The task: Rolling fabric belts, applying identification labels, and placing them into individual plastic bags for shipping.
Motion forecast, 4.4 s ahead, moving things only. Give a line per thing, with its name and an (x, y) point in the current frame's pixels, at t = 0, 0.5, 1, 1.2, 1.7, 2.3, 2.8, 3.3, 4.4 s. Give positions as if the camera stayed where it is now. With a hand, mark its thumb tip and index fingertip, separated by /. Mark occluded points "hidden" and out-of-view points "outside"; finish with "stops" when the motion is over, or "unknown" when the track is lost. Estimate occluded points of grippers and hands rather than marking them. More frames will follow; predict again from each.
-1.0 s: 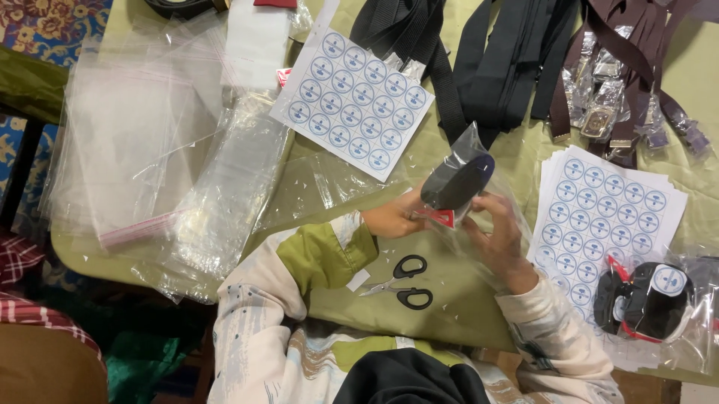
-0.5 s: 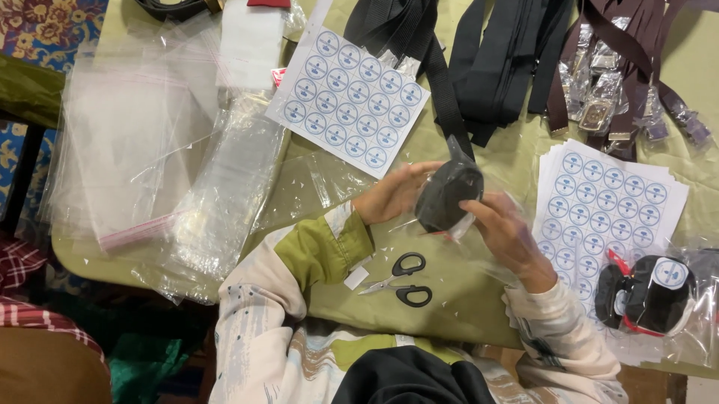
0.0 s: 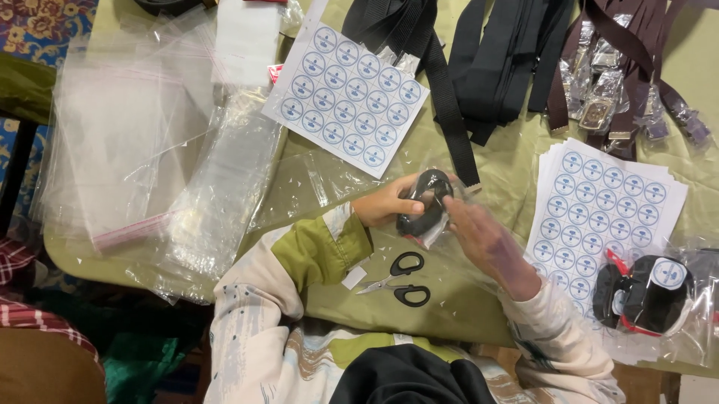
rolled black belt in a clear plastic bag: (427, 203) (426, 206) (421, 207) (419, 207) (415, 198) (422, 180) (459, 211) (458, 207) (492, 183)
sheet of round blue stickers: (346, 97) (346, 97) (346, 97) (346, 97) (346, 97) (346, 97) (346, 97) (346, 97) (357, 109)
black-handled scissors: (398, 282) (398, 282) (398, 282) (398, 282) (398, 282) (398, 282) (398, 282) (398, 282) (411, 271)
left hand: (427, 216)/(453, 176) (433, 208)/(453, 184) (431, 212)/(451, 189) (426, 205)/(451, 186) (420, 189)/(433, 183) (411, 183)/(417, 145) (432, 189)/(428, 178) (422, 171)/(416, 170) (399, 164)/(400, 161)
right hand: (452, 222)/(445, 199) (438, 228)/(441, 221) (438, 228)/(434, 222) (446, 230)/(436, 225) (507, 278)/(474, 254) (465, 209)/(461, 175) (506, 196)/(488, 182) (511, 182)/(501, 195) (422, 283)/(410, 262)

